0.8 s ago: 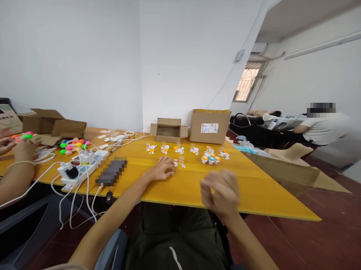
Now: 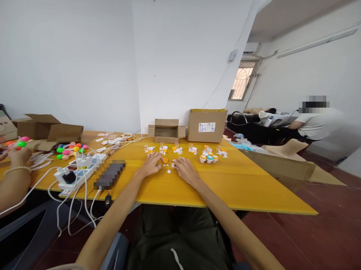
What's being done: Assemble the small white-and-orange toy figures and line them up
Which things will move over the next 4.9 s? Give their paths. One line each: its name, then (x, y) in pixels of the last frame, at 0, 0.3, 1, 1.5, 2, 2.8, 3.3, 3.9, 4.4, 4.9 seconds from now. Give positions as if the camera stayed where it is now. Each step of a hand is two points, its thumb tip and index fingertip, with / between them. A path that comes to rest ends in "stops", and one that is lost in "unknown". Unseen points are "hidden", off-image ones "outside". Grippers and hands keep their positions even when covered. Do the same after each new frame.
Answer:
left hand: (159, 166)/(163, 163) (159, 164)/(161, 165) (162, 161)/(163, 163) (164, 164)/(166, 165) (168, 168)/(169, 169) stops
right hand: (174, 166)/(172, 167) (175, 166)/(173, 169) (168, 171)/(168, 169) (168, 172)/(168, 170) (168, 173)/(169, 171) (167, 173)/(169, 170) (174, 168)/(170, 169) (181, 164)/(175, 160) (176, 163)/(171, 159) (174, 163)/(171, 162)

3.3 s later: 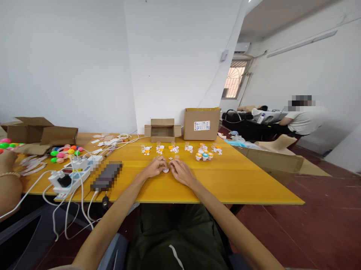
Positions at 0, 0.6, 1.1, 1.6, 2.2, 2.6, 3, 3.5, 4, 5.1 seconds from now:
left hand: (167, 167)/(167, 171) (166, 168)/(167, 170) (167, 168)/(166, 170) (166, 168)/(166, 170) (165, 168)/(166, 170) (165, 168)/(165, 170) (165, 168)/(165, 170) (159, 160)/(162, 162) (154, 162)/(157, 161) (162, 166)/(166, 166)
right hand: (171, 167)/(167, 168) (178, 163)/(172, 159) (172, 162)/(168, 159) (171, 162)/(168, 161) (175, 162)/(170, 157) (179, 163)/(176, 158) (177, 163)/(174, 162) (176, 167)/(168, 164) (177, 163)/(171, 159) (173, 166)/(169, 167)

